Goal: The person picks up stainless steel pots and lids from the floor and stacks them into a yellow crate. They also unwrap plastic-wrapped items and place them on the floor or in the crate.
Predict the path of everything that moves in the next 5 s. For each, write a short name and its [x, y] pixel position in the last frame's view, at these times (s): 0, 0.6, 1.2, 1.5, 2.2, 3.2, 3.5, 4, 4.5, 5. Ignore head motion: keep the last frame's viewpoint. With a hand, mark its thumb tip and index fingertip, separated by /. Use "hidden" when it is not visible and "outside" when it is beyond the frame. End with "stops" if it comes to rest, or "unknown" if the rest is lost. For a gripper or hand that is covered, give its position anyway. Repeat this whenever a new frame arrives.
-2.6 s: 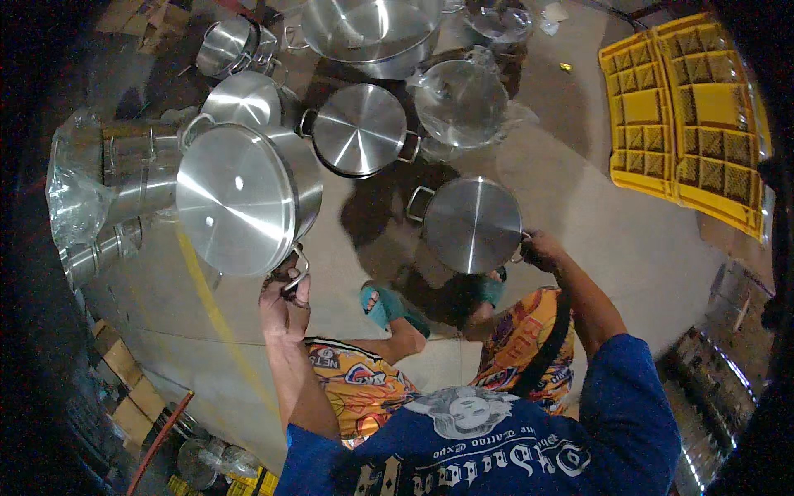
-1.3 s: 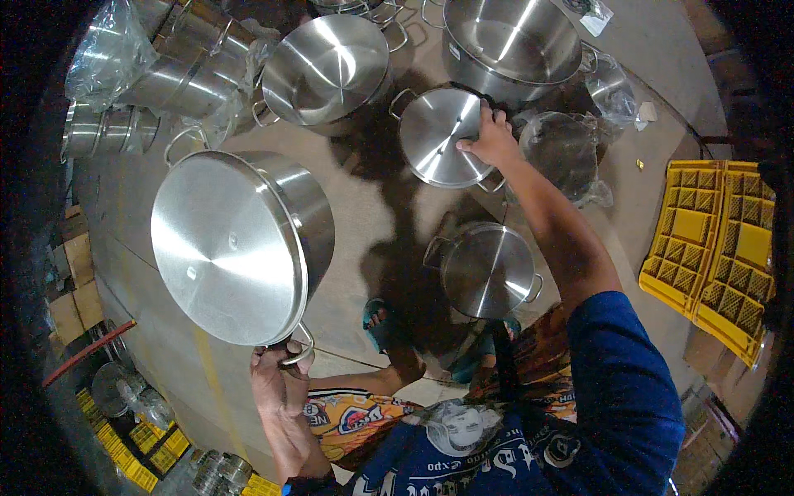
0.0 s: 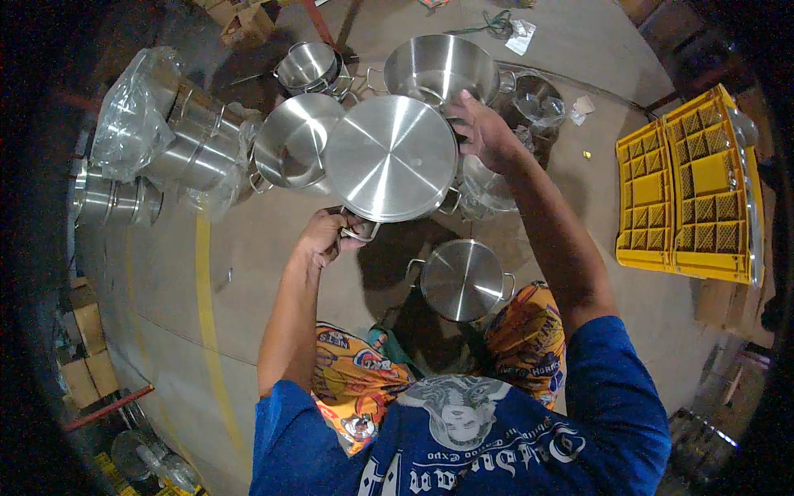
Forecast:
large steel stockpot: [391, 159] [395, 163] [399, 169] [399, 168] [398, 202] stops
steel stockpot with darker base: [462, 280] [462, 280] [462, 280] [462, 280] [462, 280] [473, 207] [406, 128] [405, 134] [409, 156] [409, 156]
left hand: [350, 220]/[362, 218] [357, 205]/[366, 203] [362, 207]/[368, 206] [361, 206]/[368, 205] [341, 214]/[350, 220] [392, 216]/[373, 217] [339, 136]/[325, 151] [345, 143]/[334, 152] [278, 203]/[285, 207] [326, 478]/[330, 480]
right hand: [466, 94]/[457, 103] [457, 112]/[451, 130] [457, 124]/[447, 139] [457, 122]/[445, 138] [489, 200]/[489, 202] [557, 201]/[560, 193] [473, 115]/[474, 123] [463, 118]/[465, 130] [577, 131]/[560, 146] [594, 339]/[597, 341]

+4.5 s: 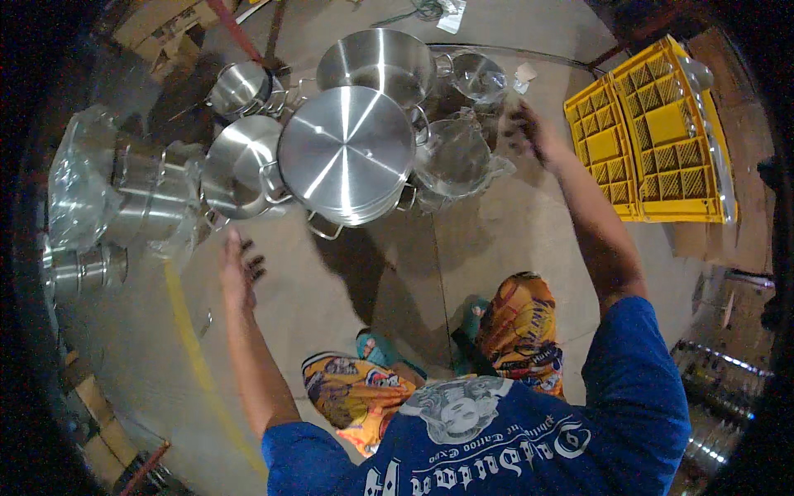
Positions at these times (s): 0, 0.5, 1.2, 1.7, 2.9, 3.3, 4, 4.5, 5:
left hand: [236, 240]/[245, 240] [357, 490]/[361, 491] outside outside outside outside outside outside outside
right hand: [523, 103]/[508, 121] [576, 307]/[580, 306] [509, 311]/[518, 305] outside outside outside outside outside unknown

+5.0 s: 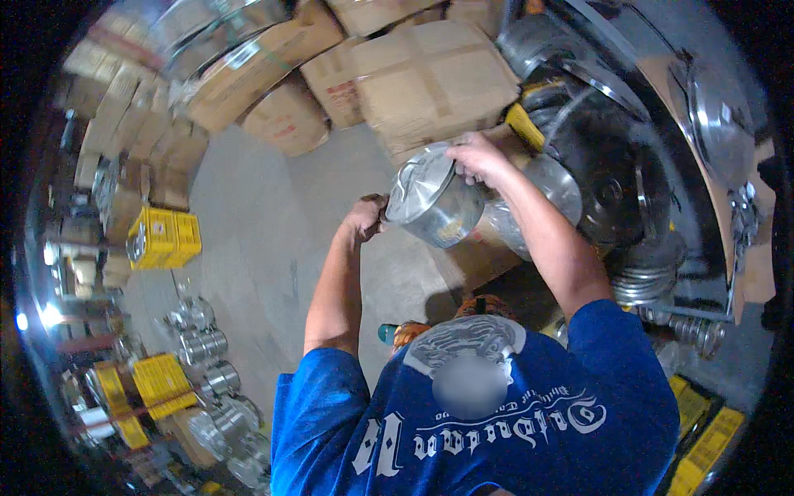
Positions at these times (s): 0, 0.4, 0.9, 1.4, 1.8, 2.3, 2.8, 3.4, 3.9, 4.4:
small steel pot: [439, 202] [263, 289] [211, 276] [194, 224] [180, 257] [185, 264] [185, 266] [199, 277] [194, 279] [166, 268]
steel pot lid: [419, 184] [276, 290] [211, 386] [205, 388] [211, 371] [193, 358] [194, 353] [206, 316] stops
left hand: [387, 201]/[390, 206] [258, 303]/[262, 297] [210, 377]/[208, 365] [204, 380]/[203, 371] [216, 376]/[216, 372] [196, 368]/[200, 369] [196, 362]/[201, 365] [207, 320]/[212, 322] [202, 332]/[205, 335] [194, 357]/[197, 357]
right hand: [445, 152]/[449, 154] [268, 298]/[270, 286] [229, 278]/[227, 272] [198, 249]/[198, 251] [188, 263]/[190, 265] [182, 265]/[186, 265] [177, 264]/[180, 266] [186, 281]/[190, 277] [186, 279]/[188, 280] [166, 267]/[169, 268]

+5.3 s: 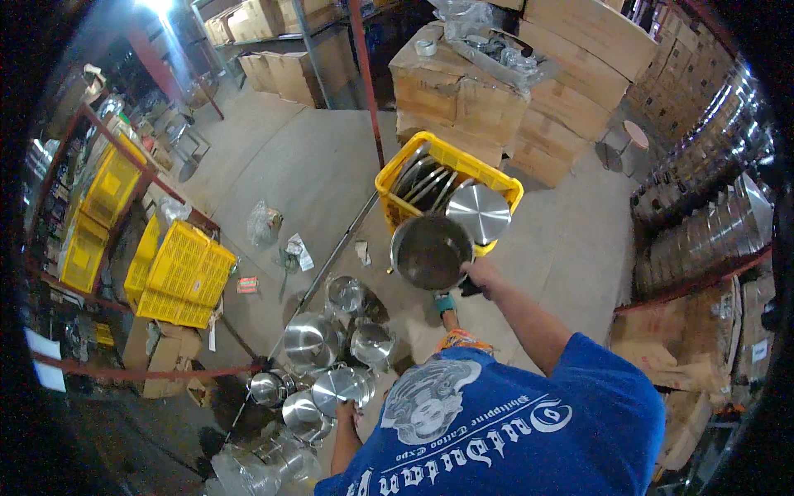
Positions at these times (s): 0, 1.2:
small steel pot: [432, 253] [527, 129]
left hand: [352, 399]/[354, 401] [393, 339]/[396, 342]
right hand: [461, 270]/[460, 269] [544, 149]/[542, 152]

